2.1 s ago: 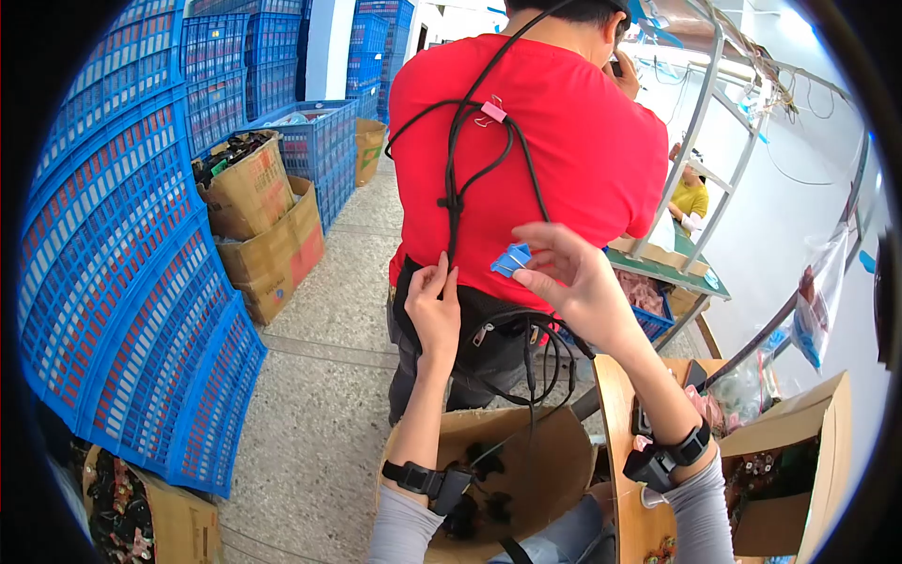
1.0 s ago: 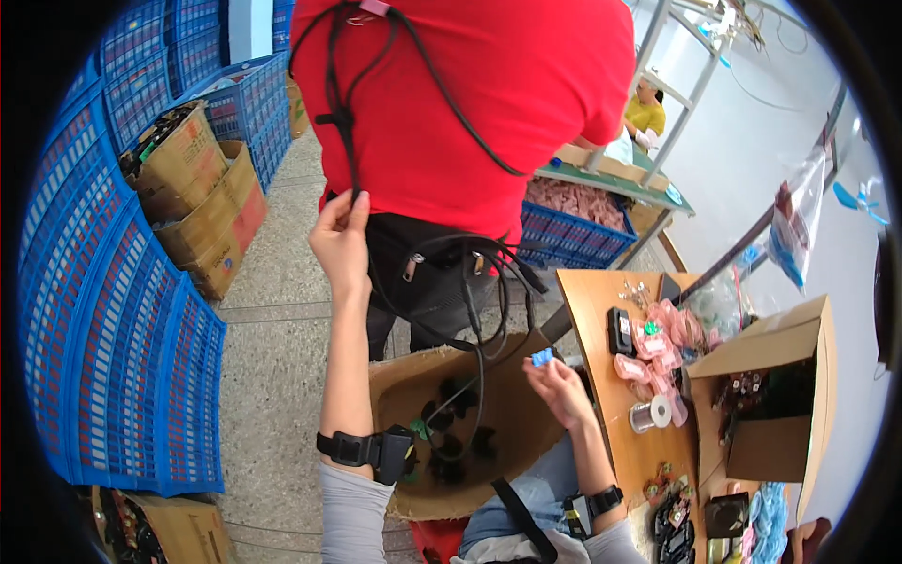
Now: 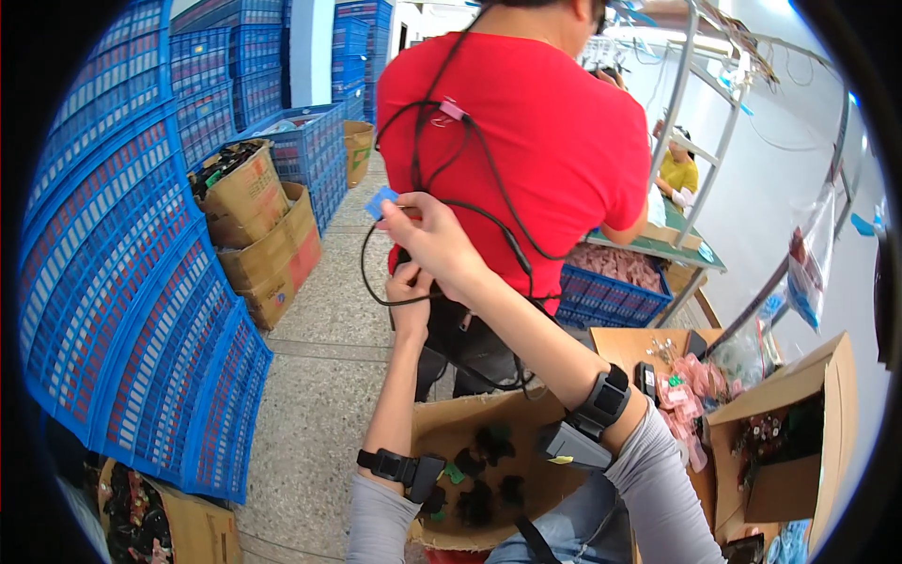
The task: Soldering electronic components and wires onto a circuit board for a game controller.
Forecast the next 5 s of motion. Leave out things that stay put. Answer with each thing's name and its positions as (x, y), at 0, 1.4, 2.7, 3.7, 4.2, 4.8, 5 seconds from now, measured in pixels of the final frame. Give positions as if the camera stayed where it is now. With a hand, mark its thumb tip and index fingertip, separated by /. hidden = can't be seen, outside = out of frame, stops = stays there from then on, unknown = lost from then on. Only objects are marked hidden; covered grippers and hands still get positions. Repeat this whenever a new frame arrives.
blue binder clip: (382, 203) (449, 258) hidden (412, 227) (412, 227) hidden hidden
black cable bundle: (417, 180) (452, 203) (440, 229) (429, 238) (415, 200) hidden hidden
left hand: (431, 270)/(431, 268) (449, 239)/(432, 216) (434, 238)/(430, 238) (422, 249)/(395, 230) outside outside outside
right hand: (381, 200)/(388, 207) (455, 266)/(458, 243) (422, 215)/(420, 214) (422, 219)/(413, 169) outside outside outside

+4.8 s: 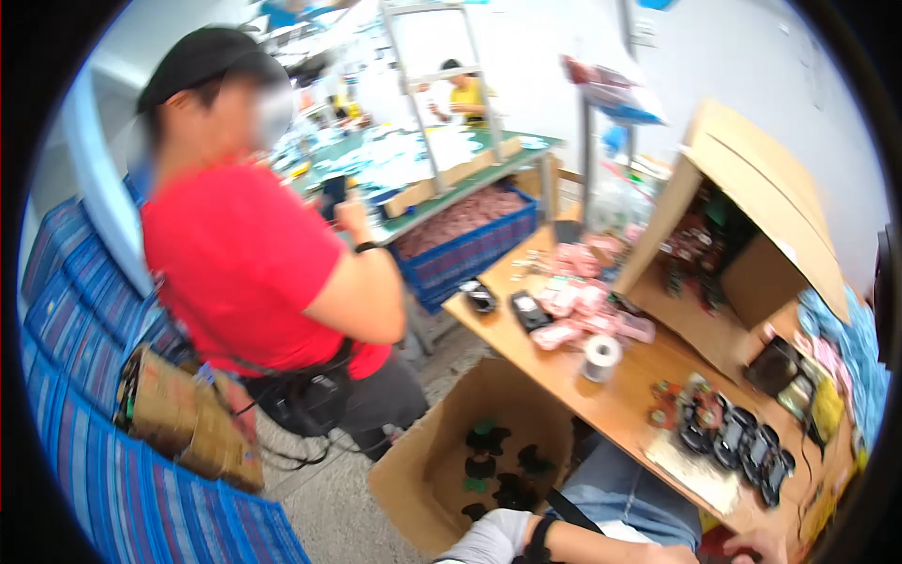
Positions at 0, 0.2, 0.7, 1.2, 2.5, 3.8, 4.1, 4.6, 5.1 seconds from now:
soldering iron: hidden (812, 405) (812, 405) (812, 405) (788, 442) (804, 493) (796, 471) (762, 465) (751, 472)
orange circuit board with wires: (705, 409) (705, 409) (705, 409) (705, 409) (705, 409) (705, 409) (705, 409) (704, 421) (699, 429)
left hand: outside outside (638, 544)/(655, 528) (729, 505)/(738, 495) (809, 420)/(809, 433) (666, 418)/(670, 407) (699, 374)/(697, 368) (717, 402)/(719, 398) (717, 417)/(718, 409)
right hand: (735, 558)/(734, 545) outside/(738, 553) (786, 520)/(787, 512) (803, 429)/(804, 437) (786, 507)/(801, 491) (826, 480)/(814, 470) (815, 452)/(805, 447) (776, 444)/(778, 444) (762, 450)/(765, 455)

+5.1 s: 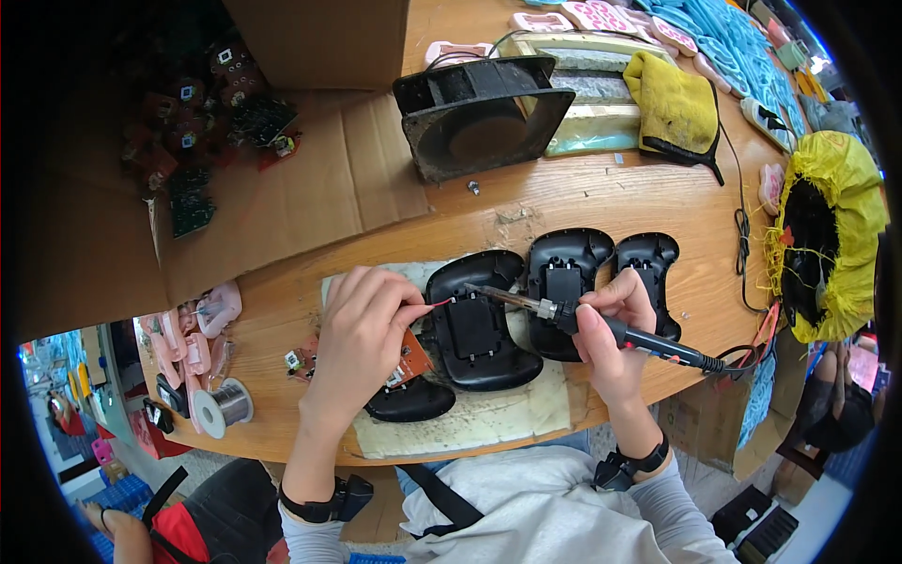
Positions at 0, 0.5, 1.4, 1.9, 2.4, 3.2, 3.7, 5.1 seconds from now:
soldering iron: (581, 321) (573, 325) (566, 334) (561, 333) (559, 330) (560, 327) (570, 325) (726, 283)
orange circuit board with wires: (407, 358) (411, 356) (411, 357) (410, 357) (410, 357) (411, 359) (412, 359) (380, 327)
left hand: (423, 311)/(412, 301) (416, 309)/(418, 300) (407, 314)/(421, 300) (405, 313)/(422, 299) (404, 315)/(423, 298) (404, 315)/(422, 298) (405, 313)/(421, 299) (276, 146)/(272, 117)
right hand: (570, 312)/(587, 306) (560, 317)/(579, 313) (541, 317)/(561, 321) (532, 323)/(557, 324) (531, 314)/(552, 320) (534, 312)/(552, 319) (555, 307)/(572, 317) (754, 293)/(749, 281)

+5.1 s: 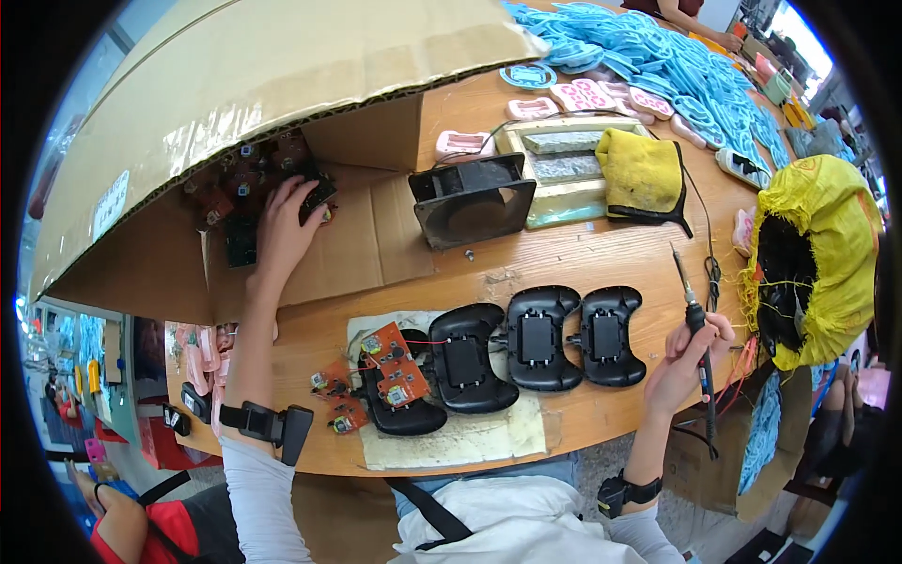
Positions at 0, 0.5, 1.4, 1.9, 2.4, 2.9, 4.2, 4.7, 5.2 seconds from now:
soldering iron: (696, 324) (693, 320) (603, 320) (566, 301) (590, 291) (615, 331) (605, 356) (598, 361) (593, 359)
orange circuit board with wires: hidden (282, 189) (539, 431) (473, 375) (478, 377) (475, 382) (470, 387) stops
left hand: (315, 207)/(313, 182) (262, 194)/(269, 186) (524, 399)/(533, 392) (484, 335)/(482, 322) (507, 323)/(505, 314) (501, 317)/(498, 311) (502, 312)/(497, 306) (508, 313)/(504, 306) (510, 313)/(505, 305)
right hand: (711, 326)/(708, 317) (722, 333)/(700, 310) (561, 355)/(587, 328) (529, 329)/(548, 307) (568, 300)/(568, 293) (613, 342)/(627, 331) (605, 348)/(616, 359) (595, 349)/(609, 360) (590, 347)/(604, 360)

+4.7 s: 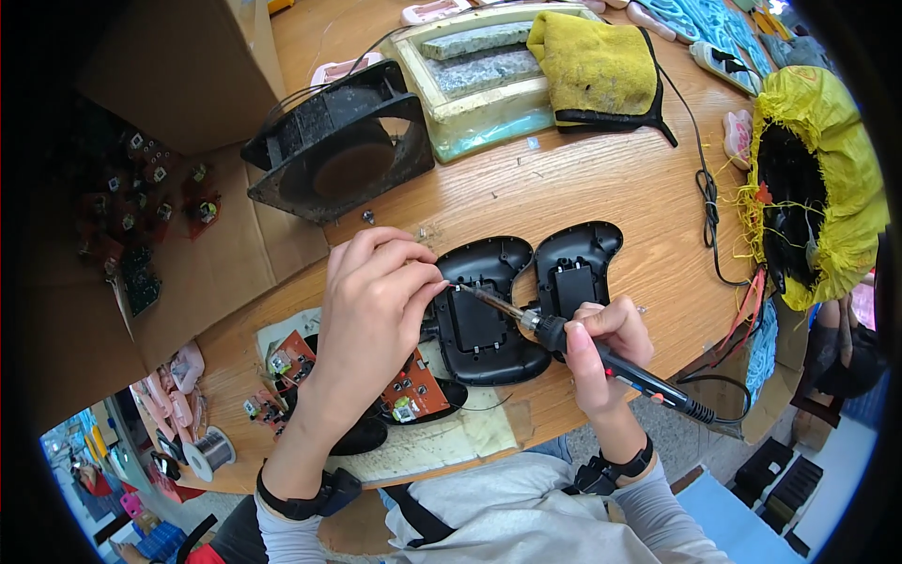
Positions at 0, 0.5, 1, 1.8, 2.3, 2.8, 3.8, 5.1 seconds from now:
soldering iron: (567, 340) (560, 339) (556, 338) (557, 336) (595, 335) (606, 333) (618, 334) (606, 392)
orange circuit board with wires: (411, 385) (411, 385) (411, 385) (412, 387) (411, 387) (411, 387) (387, 347) (370, 328)
right hand: (561, 323)/(583, 337) (554, 322)/(575, 337) (547, 320)/(569, 336) (548, 321)/(569, 334) (610, 323)/(621, 338) (623, 318)/(634, 335) (632, 318)/(641, 330) (606, 383)/(623, 386)

